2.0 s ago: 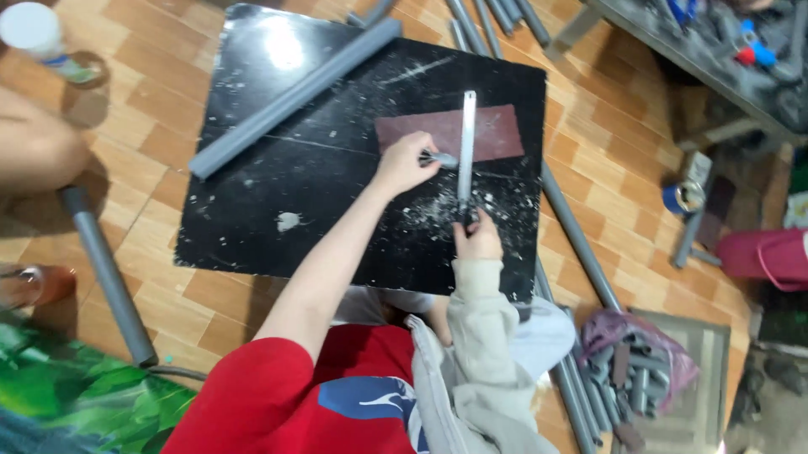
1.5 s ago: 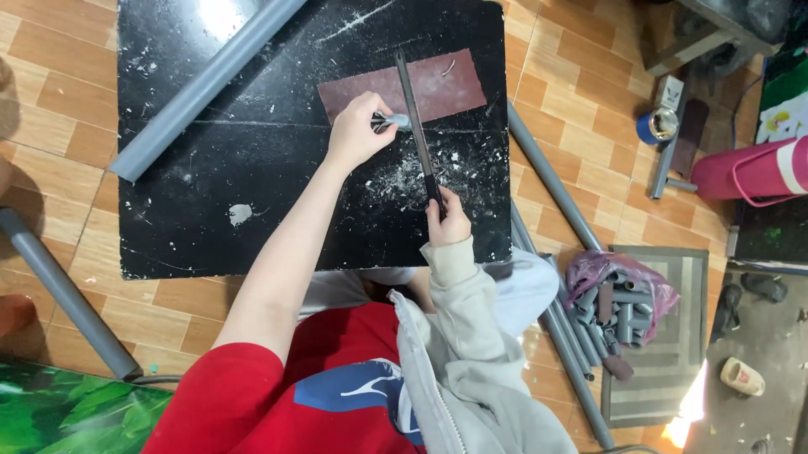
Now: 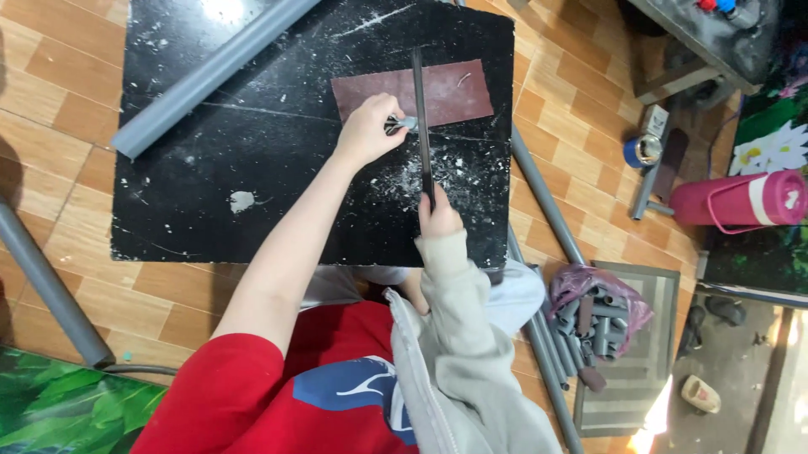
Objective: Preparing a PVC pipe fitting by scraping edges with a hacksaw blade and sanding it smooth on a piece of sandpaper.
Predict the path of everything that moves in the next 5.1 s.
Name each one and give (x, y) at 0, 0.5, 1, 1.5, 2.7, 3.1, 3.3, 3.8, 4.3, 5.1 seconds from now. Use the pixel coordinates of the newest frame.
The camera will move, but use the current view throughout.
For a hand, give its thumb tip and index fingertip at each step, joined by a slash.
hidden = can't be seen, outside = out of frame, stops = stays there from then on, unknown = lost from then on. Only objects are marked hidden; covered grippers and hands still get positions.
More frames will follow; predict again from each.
hacksaw blade with black handle: (423, 131) (422, 146) (425, 155) (452, 102) (424, 138) (424, 112) (426, 117) (425, 142) stops
right hand: (423, 197)/(432, 185) (424, 215)/(432, 202) (425, 230)/(435, 216) (460, 167)/(471, 147) (416, 218)/(430, 218) (419, 187)/(433, 195) (419, 191)/(432, 198) (416, 218)/(429, 222) stops

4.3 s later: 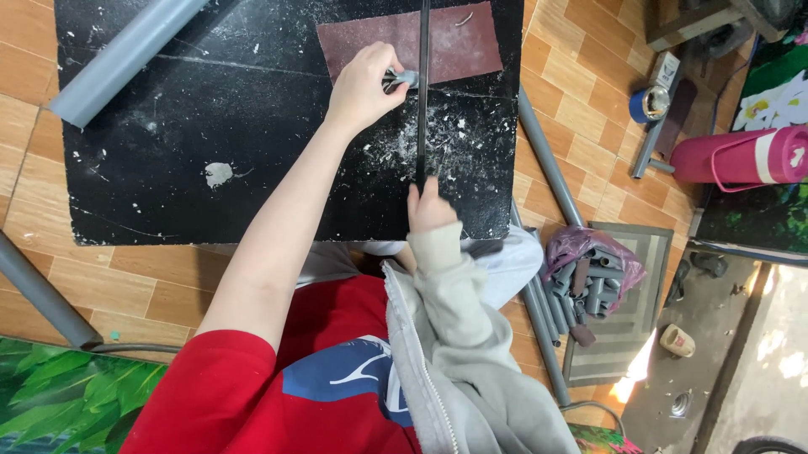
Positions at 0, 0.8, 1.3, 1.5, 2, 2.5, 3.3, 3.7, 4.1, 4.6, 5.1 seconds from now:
hacksaw blade with black handle: (423, 98) (423, 98) (422, 57) (423, 61) (421, 124) (421, 91) (418, 85) (427, 89) (416, 97) stops
left hand: (403, 83)/(395, 77) (402, 85)/(395, 76) (402, 89)/(394, 81) (402, 88)/(395, 79) (399, 84)/(391, 76) (397, 90)/(394, 79) (398, 86)/(395, 69) (392, 70)/(394, 32) (272, 25)/outside (247, 26)/outside (404, 91)/(398, 48)
right hand: (412, 187)/(427, 186) (414, 188)/(428, 193) (415, 139)/(429, 151) (414, 148)/(431, 151) (410, 212)/(429, 218) (417, 176)/(432, 185) (427, 163)/(428, 161) (439, 179)/(433, 189) (431, 182)/(435, 177) stops

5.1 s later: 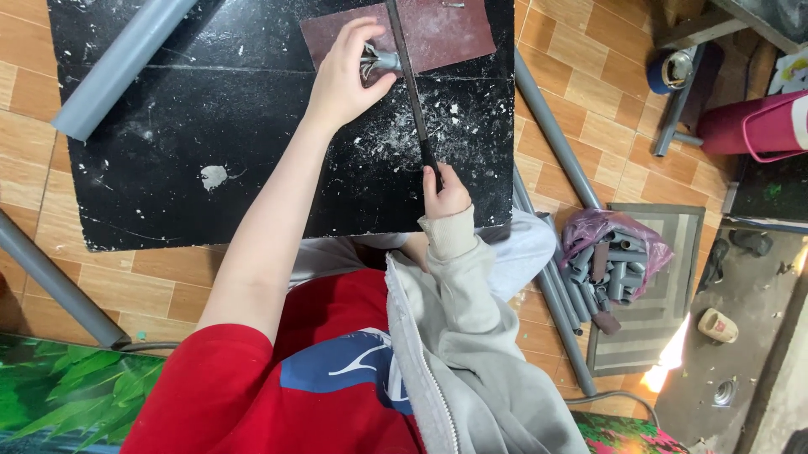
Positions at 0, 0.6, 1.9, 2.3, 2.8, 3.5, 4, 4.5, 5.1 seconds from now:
hacksaw blade with black handle: (412, 86) (413, 86) (405, 77) (404, 71) (412, 105) (409, 96) (408, 74) (405, 49) (408, 88)
left hand: (392, 76)/(382, 33) (384, 65)/(372, 50) stops
right hand: (429, 171)/(433, 168) (422, 177)/(430, 173) (399, 165)/(418, 160) (406, 152)/(403, 172) (426, 190)/(437, 167) (415, 188)/(426, 159) (424, 162)/(433, 140) (416, 124)/(427, 102) (413, 176)/(422, 153)

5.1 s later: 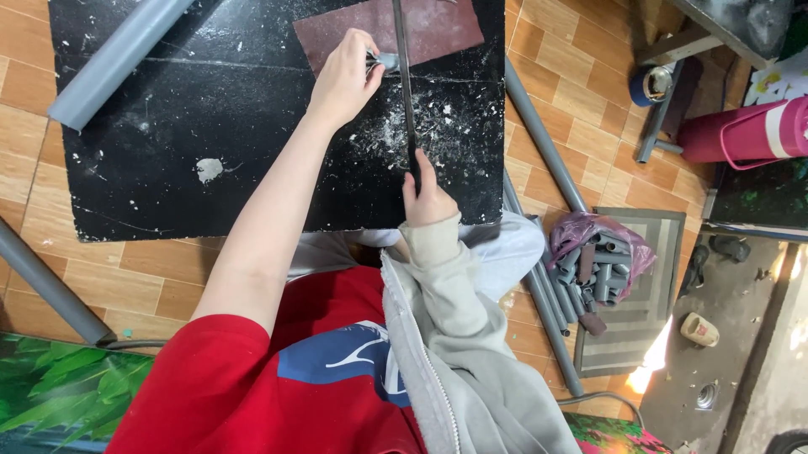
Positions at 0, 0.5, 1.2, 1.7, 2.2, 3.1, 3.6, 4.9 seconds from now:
small grey PVC piece with split end: (383, 61) (375, 50) (378, 54) (379, 50) (380, 52) (366, 38) (364, 40) (367, 75)
hacksaw blade with black handle: (407, 91) (409, 106) (412, 95) (401, 52) (403, 74) (410, 99) (408, 110) (398, 101)
reddish-brown sandpaper sheet: (388, 30) (378, 24) (381, 25) (377, 25) (377, 25) (345, 28) (345, 29) (375, 66)
left hand: (380, 65)/(371, 52) (374, 56)/(364, 46) (376, 60)/(367, 50) (375, 55)/(368, 45) (378, 55)/(368, 45) (362, 42)/(354, 34) (360, 44)/(352, 32) (365, 82)/(358, 70)
right hand: (410, 176)/(419, 153) (419, 191)/(430, 172) (424, 170)/(430, 151) (408, 117)/(418, 93) (408, 146)/(418, 122) (431, 181)/(438, 162) (424, 189)/(436, 169) (410, 177)/(421, 156)

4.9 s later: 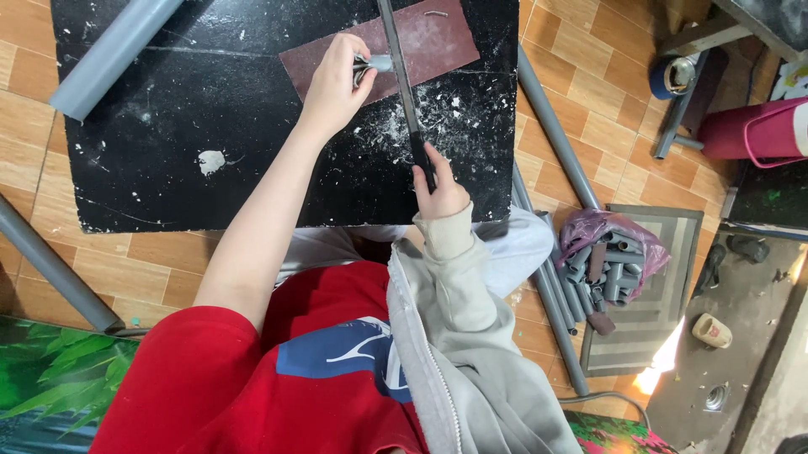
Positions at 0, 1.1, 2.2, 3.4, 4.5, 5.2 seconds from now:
small grey PVC piece with split end: (374, 63) (373, 54) (384, 67) (402, 58) (425, 44) (411, 40)
hacksaw blade with black handle: (405, 91) (402, 77) (403, 54) (435, 70) hidden (519, 49)
left hand: (371, 70)/(364, 58) (370, 62)/(363, 50) (383, 75)/(374, 61) (397, 63)/(391, 56) (424, 50)/(419, 38) (412, 47)/(404, 30)
right hand: (417, 170)/(429, 148) (412, 161)/(421, 135) (414, 144)/(424, 115) (454, 157)/(474, 129) (471, 31)/(468, 51) (489, 53)/(474, 77)

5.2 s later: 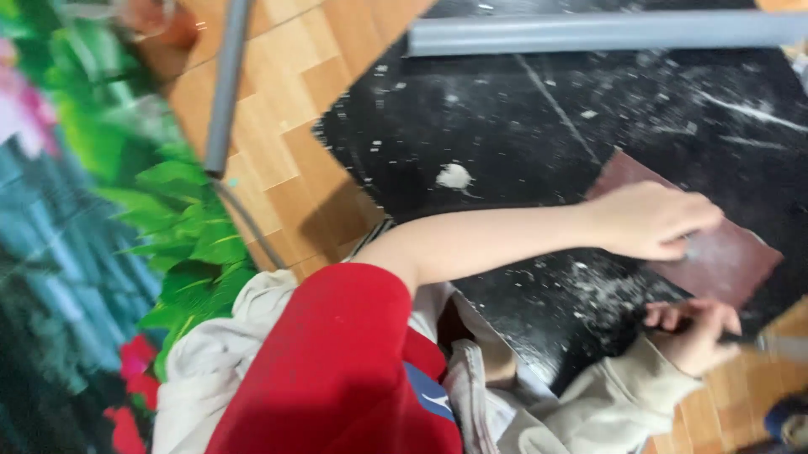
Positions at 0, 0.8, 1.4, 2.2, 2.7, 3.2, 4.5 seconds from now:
small grey PVC piece with split end: (692, 245) (685, 236) (683, 234) (686, 234) (683, 232) (675, 242) (674, 244)
hacksaw blade with black handle: (770, 343) outside (795, 292) (721, 238) (700, 229) (696, 234) (714, 235)
left hand: (684, 248)/(697, 233) (675, 229)/(685, 222) (670, 234)/(686, 226) (670, 233)/(688, 225) (671, 231)/(684, 224) (664, 242)/(677, 232) (662, 240)/(678, 234)
right hand: (733, 311)/(695, 310) (735, 330)/(712, 298) (733, 309)/(712, 291) (674, 286)/(653, 279) (656, 283)/(635, 278) (623, 288)/(620, 293) (643, 277)/(628, 285)

